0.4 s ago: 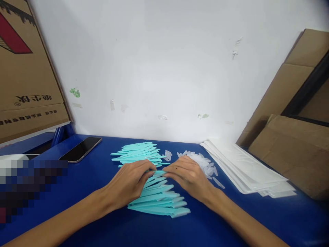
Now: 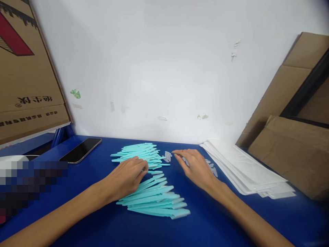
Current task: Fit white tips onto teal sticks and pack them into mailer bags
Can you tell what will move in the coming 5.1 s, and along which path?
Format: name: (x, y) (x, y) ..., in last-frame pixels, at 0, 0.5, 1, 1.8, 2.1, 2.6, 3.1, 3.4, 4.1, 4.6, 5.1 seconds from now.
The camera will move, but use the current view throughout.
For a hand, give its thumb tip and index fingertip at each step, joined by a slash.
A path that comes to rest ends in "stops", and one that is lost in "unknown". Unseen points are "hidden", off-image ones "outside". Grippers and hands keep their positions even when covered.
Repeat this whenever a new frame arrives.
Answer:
teal plastic stick: hidden hidden hidden hidden hidden hidden (150, 161) (151, 160) (153, 159) (156, 168) (154, 176)
translucent white tip: hidden hidden hidden hidden (174, 159) (172, 158) (171, 160) (171, 156) (167, 158) (162, 168) (170, 170)
left hand: (145, 169)/(143, 176) (141, 169)/(143, 171) (138, 168)/(140, 172) (138, 167)/(138, 167) (138, 167)/(137, 168) (137, 166)/(138, 170) (141, 166)/(144, 169) (143, 164)/(146, 166) (141, 162)/(148, 163) (154, 174)/(158, 175) (144, 165)/(146, 167)
right hand: (176, 157)/(171, 154) (176, 166)/(166, 156) (176, 163)/(171, 159) (178, 163)/(174, 165) (181, 162)/(175, 164) (177, 160)/(170, 157) (173, 158)/(171, 163) (175, 155)/(169, 153) (172, 163)/(163, 160) (168, 173)/(156, 171) (171, 171)/(168, 172)

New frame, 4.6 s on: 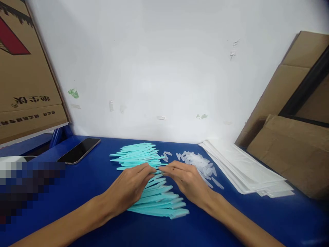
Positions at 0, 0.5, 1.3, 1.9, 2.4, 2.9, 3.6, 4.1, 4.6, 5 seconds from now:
teal plastic stick: (154, 169) (153, 176) (157, 178) stops
translucent white tip: (161, 168) (169, 170) hidden hidden hidden hidden hidden hidden hidden hidden
teal plastic stick: hidden hidden hidden (153, 163) (145, 157) (147, 157) (148, 158) stops
translucent white tip: hidden hidden hidden hidden hidden (174, 159) (166, 157) stops
left hand: (153, 174)/(157, 175) (143, 165)/(145, 167) (132, 151)/(135, 153) (143, 164)/(151, 165) (140, 157)/(143, 156) (143, 158)/(145, 157) (143, 160)/(147, 160) (140, 158)/(147, 159) (138, 162)/(150, 161) (140, 160)/(149, 160)
right hand: (167, 173)/(155, 171) (171, 171)/(167, 172) (171, 165)/(168, 169) (168, 162)/(162, 161) (167, 167)/(162, 156) (176, 161)/(173, 164) (171, 163)/(162, 155) (169, 166)/(162, 154) (168, 168)/(161, 157) (169, 166)/(162, 157)

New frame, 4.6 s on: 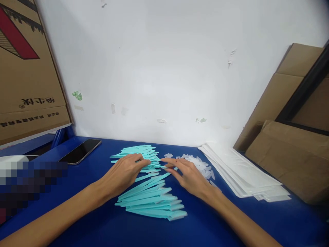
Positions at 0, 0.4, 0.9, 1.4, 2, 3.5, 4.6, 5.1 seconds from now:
teal plastic stick: (151, 162) (150, 160) (152, 164) (153, 171) (155, 177) hidden hidden hidden
translucent white tip: (163, 162) (165, 161) (163, 164) (160, 171) (170, 171) hidden hidden hidden
teal plastic stick: hidden hidden hidden hidden hidden (146, 163) (151, 171) (148, 175)
translucent white tip: hidden hidden hidden hidden hidden (171, 161) (161, 171) (163, 174)
left hand: (138, 163)/(150, 163) (140, 161)/(148, 162) (138, 164)/(150, 166) (143, 172)/(153, 174) (137, 169)/(137, 170) (141, 165)/(142, 171) (149, 173)/(149, 175) (143, 168)/(141, 172)
right hand: (168, 170)/(161, 160) (168, 168)/(162, 159) (168, 170)/(161, 163) (173, 171)/(159, 171) (173, 172)/(171, 175) (181, 164)/(170, 164) (163, 174)/(157, 169) (164, 174)/(162, 175)

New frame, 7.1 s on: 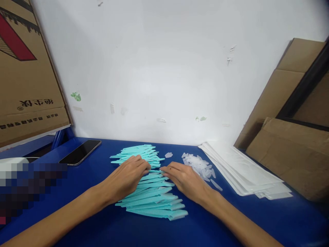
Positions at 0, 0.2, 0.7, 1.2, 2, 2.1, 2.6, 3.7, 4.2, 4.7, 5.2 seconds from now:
teal plastic stick: hidden hidden hidden hidden hidden hidden (144, 161) (149, 173) (150, 174) (148, 176) (146, 189)
translucent white tip: hidden hidden (168, 156) (168, 156) (168, 158) (168, 158) (169, 161) (160, 173) (160, 175) (156, 173) hidden
left hand: (146, 169)/(147, 174) (147, 171)/(149, 175) (141, 167)/(143, 169) (136, 165)/(139, 163) (135, 164)/(134, 165) (135, 164)/(134, 165) (141, 162)/(140, 162) (153, 174)/(153, 173) (154, 175)/(156, 169) (150, 175)/(153, 177) (137, 165)/(139, 167)
right hand: (165, 174)/(159, 170) (164, 175)/(160, 172) (173, 162)/(168, 157) (172, 165)/(167, 155) (184, 164)/(166, 158) (179, 162)/(166, 160) (169, 162)/(168, 159) (160, 174)/(169, 175) (159, 177)/(168, 178) (174, 157)/(168, 156) (172, 164)/(165, 155)

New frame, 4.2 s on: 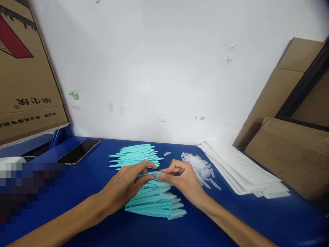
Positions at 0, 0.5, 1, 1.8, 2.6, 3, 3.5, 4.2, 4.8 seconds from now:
teal plastic stick: (148, 174) (147, 175) (145, 189) (145, 189) (145, 189) (145, 189) (145, 189) (145, 189) (150, 177)
teal plastic stick: hidden hidden hidden (141, 162) (150, 160) (151, 163) (151, 172) (151, 175) hidden
translucent white tip: (167, 154) (167, 154) (166, 155) (167, 157) (169, 159) (166, 162) (160, 172) (164, 173) hidden
left hand: (153, 175)/(155, 169) (149, 175)/(152, 176) (137, 164)/(138, 167) (134, 163)/(133, 165) (127, 166)/(147, 162) (146, 166)/(149, 163) (152, 175)/(158, 164) (148, 172)/(152, 169) (147, 175)/(155, 171)
right hand: (159, 176)/(167, 178) (173, 157)/(167, 156) (171, 164)/(165, 155) (182, 163)/(166, 157) (168, 159)/(170, 160) (167, 158)/(174, 165) (159, 171)/(166, 177) (173, 158)/(170, 162) (169, 163)/(169, 168)

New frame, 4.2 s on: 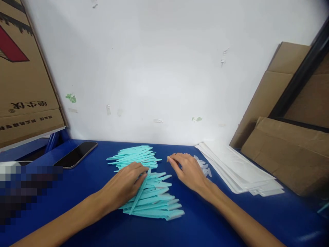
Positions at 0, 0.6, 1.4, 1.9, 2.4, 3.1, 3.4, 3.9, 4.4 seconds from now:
teal plastic stick: (140, 192) (146, 178) hidden hidden hidden hidden hidden hidden hidden
teal plastic stick: hidden hidden hidden hidden (141, 163) (145, 160) (147, 161) (148, 170) (146, 177)
translucent white tip: hidden hidden hidden hidden (180, 170) (166, 160) (165, 160) (159, 170) (160, 175)
left hand: (145, 174)/(150, 171) (145, 177)/(153, 173) (133, 168)/(135, 168) (133, 167)/(134, 169) (133, 167)/(133, 168) (127, 168)/(142, 163) (124, 170)/(142, 165) (131, 174)/(144, 175) (140, 165)/(140, 171)
right hand: (170, 159)/(168, 163) (167, 164)/(167, 169) (173, 162)/(167, 157) (180, 161)/(180, 161) (183, 169)/(184, 172) (169, 162)/(167, 159) (168, 162)/(166, 161) (162, 171)/(158, 170) (160, 178)/(158, 175)

